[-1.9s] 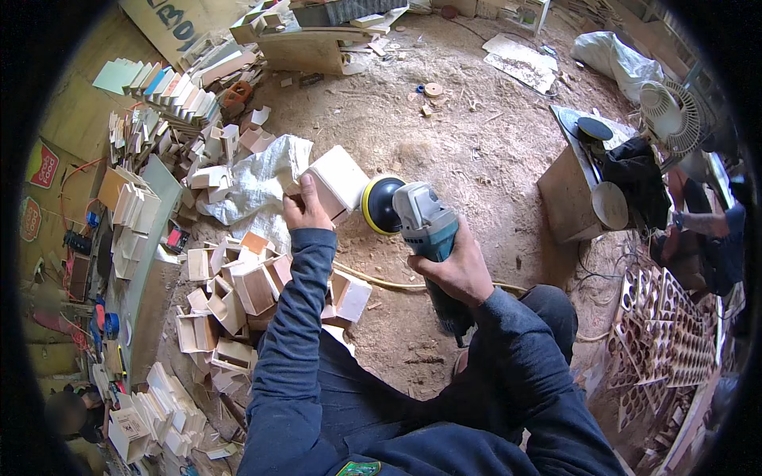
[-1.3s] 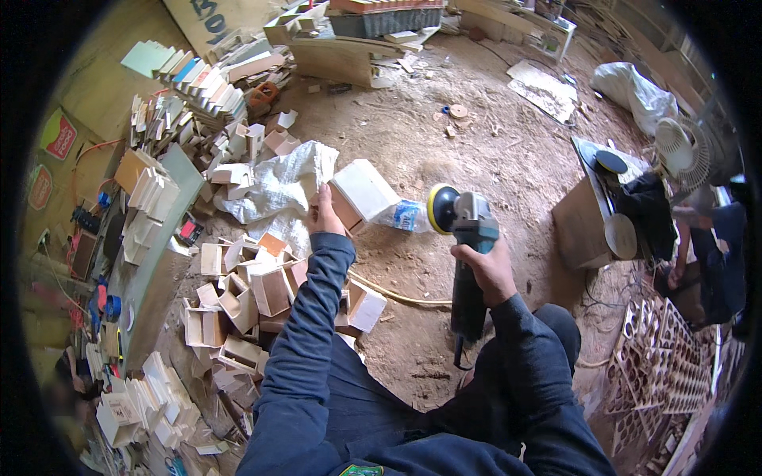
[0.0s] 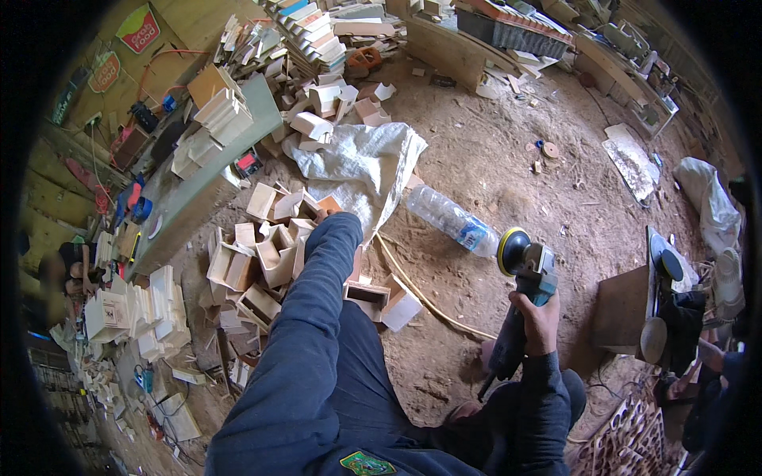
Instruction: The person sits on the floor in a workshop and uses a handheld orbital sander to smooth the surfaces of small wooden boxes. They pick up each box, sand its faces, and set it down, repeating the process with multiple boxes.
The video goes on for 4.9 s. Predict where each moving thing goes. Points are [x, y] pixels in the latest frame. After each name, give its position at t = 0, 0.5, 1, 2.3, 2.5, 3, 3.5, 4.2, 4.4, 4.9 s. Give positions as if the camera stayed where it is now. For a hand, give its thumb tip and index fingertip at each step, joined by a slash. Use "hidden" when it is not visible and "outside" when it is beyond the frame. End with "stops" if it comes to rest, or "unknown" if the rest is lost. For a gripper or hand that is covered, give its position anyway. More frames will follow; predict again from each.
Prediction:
teal sander with yellow disc: [531, 286] [533, 283] [533, 279] [530, 277] [513, 284] [540, 281] [539, 283] [516, 286] [516, 284] [533, 290]
wooden box with black lettering: hidden [390, 200] [417, 242] [444, 197] [444, 205] [465, 210] [458, 205] [466, 250] [464, 233] [458, 216]
left hand: [366, 230]/[354, 210] [380, 197]/[371, 174] [406, 250]/[391, 233] [434, 192]/[427, 182] [424, 182]/[430, 186] [447, 183]/[441, 188] [428, 175]/[433, 185] [446, 216]/[473, 224] [441, 204]/[465, 210] [427, 183]/[445, 191]
right hand: [515, 293]/[528, 278] [515, 290]/[529, 274] [514, 290]/[529, 276] [507, 292]/[535, 271] [491, 297]/[527, 278] [517, 293]/[541, 271] [518, 294]/[539, 276] [493, 298]/[530, 283] [495, 298]/[531, 284] [509, 301]/[536, 285]

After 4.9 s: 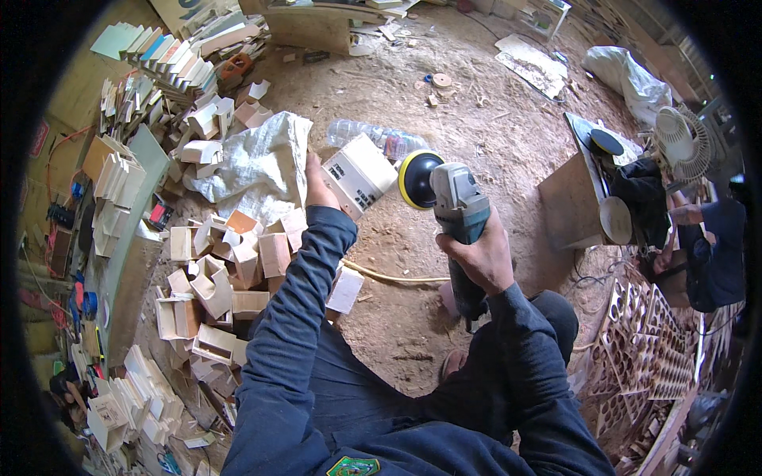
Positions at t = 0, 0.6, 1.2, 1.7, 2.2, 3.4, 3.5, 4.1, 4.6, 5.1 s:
teal sander with yellow disc: [461, 217] [463, 207] [460, 208] [472, 208] [475, 206] [455, 210] [449, 207] [467, 211] [464, 208] [474, 211]
wooden box with black lettering: [357, 175] [383, 205] [368, 183] [375, 168] [374, 180] [364, 167] [363, 170] [363, 175] [243, 129] [255, 144]
left hand: [311, 156]/[336, 157] [349, 170]/[362, 191] [347, 168]/[356, 175] [351, 169]/[360, 169] [335, 171]/[346, 169] [326, 160]/[339, 159] [334, 162]/[346, 162] [315, 170]/[335, 170] [236, 146]/[240, 147] [292, 210]/[276, 207]
right hand: [440, 237]/[463, 211] [442, 228]/[455, 212] [440, 230]/[451, 209] [452, 231]/[466, 208] [451, 226]/[462, 211] [435, 232]/[441, 217] [428, 232]/[437, 211] [451, 231]/[459, 219] [448, 225]/[451, 214] [456, 229]/[461, 215]

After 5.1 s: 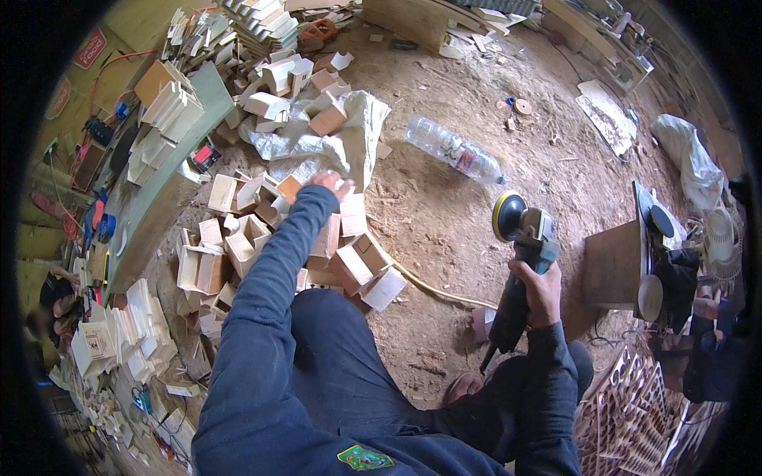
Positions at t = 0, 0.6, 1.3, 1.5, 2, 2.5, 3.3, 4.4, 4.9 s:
teal sander with yellow disc: [533, 251] [525, 248] [517, 243] [508, 246] [515, 249] [523, 246] [523, 245] [505, 255] [511, 254]
wooden box with black line pattern: [326, 236] [362, 207] [402, 176] [423, 175] [461, 166] [464, 170] [466, 171] [451, 190] [459, 220]
left hand: [348, 191]/[330, 183] [356, 195]/[342, 189] [385, 176]/[380, 184] [393, 162]/[398, 167] [429, 146]/[417, 150] [433, 149]/[418, 157] [430, 148]/[420, 158] [400, 151]/[426, 159] [423, 181]/[441, 186]
right hand: [513, 263]/[520, 251] [503, 261]/[512, 249] [493, 260]/[510, 238] [487, 266]/[509, 240] [494, 265]/[520, 241] [500, 262]/[528, 242] [501, 258]/[521, 240] [485, 275]/[510, 244] [489, 275]/[513, 243]

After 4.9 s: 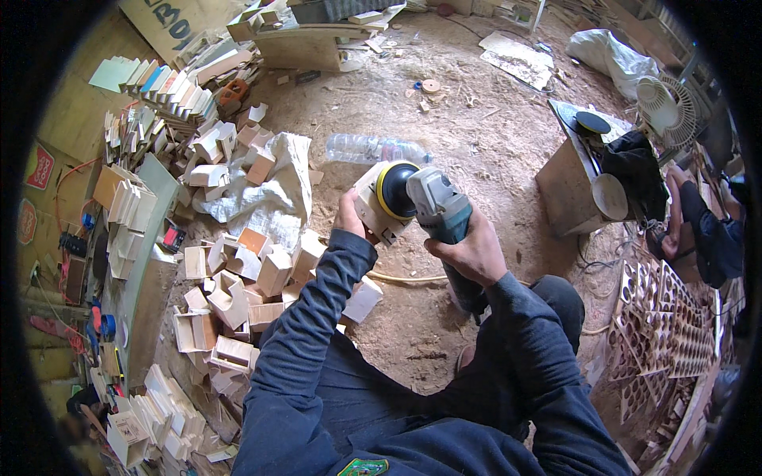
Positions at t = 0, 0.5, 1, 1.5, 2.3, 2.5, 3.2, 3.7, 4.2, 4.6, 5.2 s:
teal sander with yellow disc: [443, 217] [460, 218] [443, 212] [462, 207] [470, 205] [453, 212] [452, 212] [455, 207] [463, 210] [465, 207] [460, 211]
wooden box with black line pattern: [377, 205] [353, 180] [386, 218] [387, 210] [381, 206] [370, 188] [369, 194] [364, 184] [358, 174] [365, 172] [365, 178]
left hand: [344, 187]/[367, 185] [304, 172]/[330, 167] [350, 188]/[365, 195] [347, 184]/[360, 193] [347, 180]/[357, 197] [350, 181]/[356, 190] [342, 179]/[355, 187] [331, 175]/[343, 176] [309, 166]/[327, 158] [319, 165]/[339, 160] [321, 171]/[339, 170]
right hand: [428, 243]/[443, 206] [446, 243]/[458, 212] [429, 239]/[443, 205] [445, 233]/[450, 210] [453, 225]/[462, 209] [441, 240]/[450, 207] [436, 235]/[453, 202] [438, 229]/[446, 208] [445, 232]/[450, 215] [448, 230]/[453, 215] [441, 238]/[451, 209]

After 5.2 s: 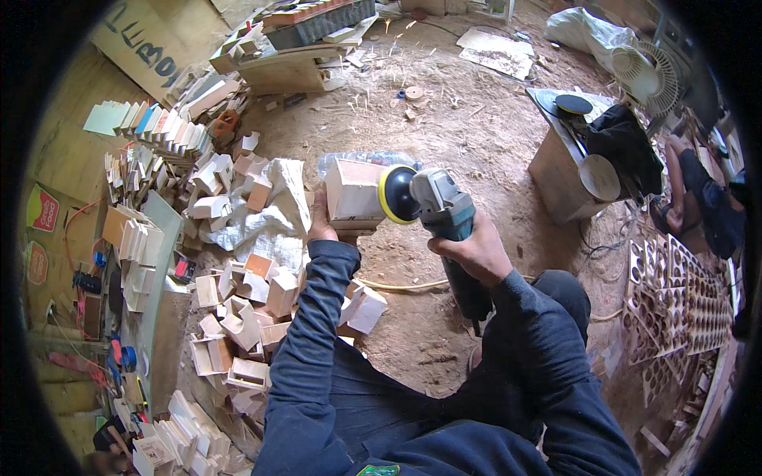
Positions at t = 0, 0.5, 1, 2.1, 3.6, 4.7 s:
teal sander with yellow disc: [446, 215] [453, 210] [453, 207] [449, 212] [471, 216] [494, 228]
wooden box with black line pattern: [355, 194] [360, 204] [386, 216] [358, 194] [216, 209] [249, 231]
pinkish wooden box: hidden hidden hidden hidden [352, 294] [374, 315]
wooden box with white side: [366, 309] [366, 309] [366, 309] [366, 309] [366, 309] [433, 331]
left hand: [311, 193]/[330, 189] [316, 191]/[335, 188] [349, 196]/[359, 201] [314, 192]/[334, 188] [213, 200]/[211, 207] [360, 316]/[366, 288]
right hand: [430, 244]/[439, 214] [440, 233]/[442, 221] [438, 232]/[441, 218] [433, 237]/[437, 221] [451, 237]/[457, 217] [473, 250]/[483, 228]

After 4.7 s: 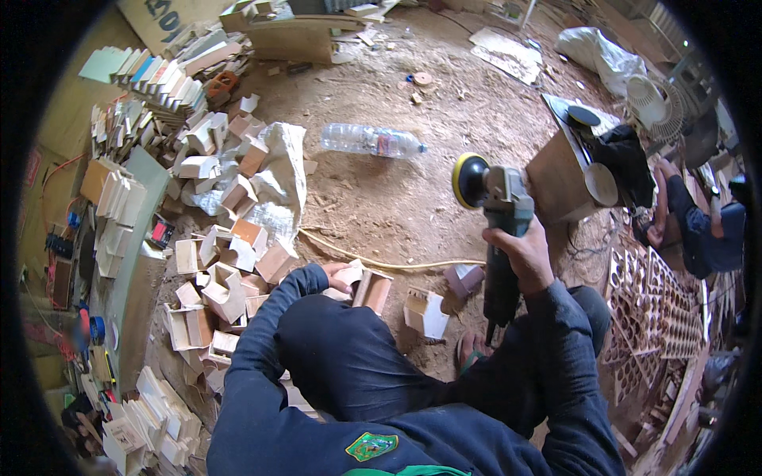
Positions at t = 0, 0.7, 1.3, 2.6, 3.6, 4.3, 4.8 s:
teal sander with yellow disc: [507, 214] [547, 221] [469, 189] [459, 192] [467, 198] [467, 201] [466, 187]
plain pale wooden box: [343, 281] [403, 307] [365, 135] [405, 137] [423, 141] [402, 140] [442, 179]
pinkish wooden box: [371, 292] [408, 298] stops
wooden box with white side: [425, 313] [453, 314] stops
left hand: [347, 294]/[353, 266] [339, 312]/[352, 286] [296, 123]/[301, 136] [341, 130]/[357, 141] [347, 131]/[377, 131] [324, 133]/[354, 133] [370, 145]/[381, 161]
right hand: [486, 233]/[494, 213] [523, 229]/[532, 221] [453, 212]/[469, 182] [445, 211]/[462, 182] [450, 220]/[462, 192] [452, 222]/[466, 191] [451, 208]/[465, 183]

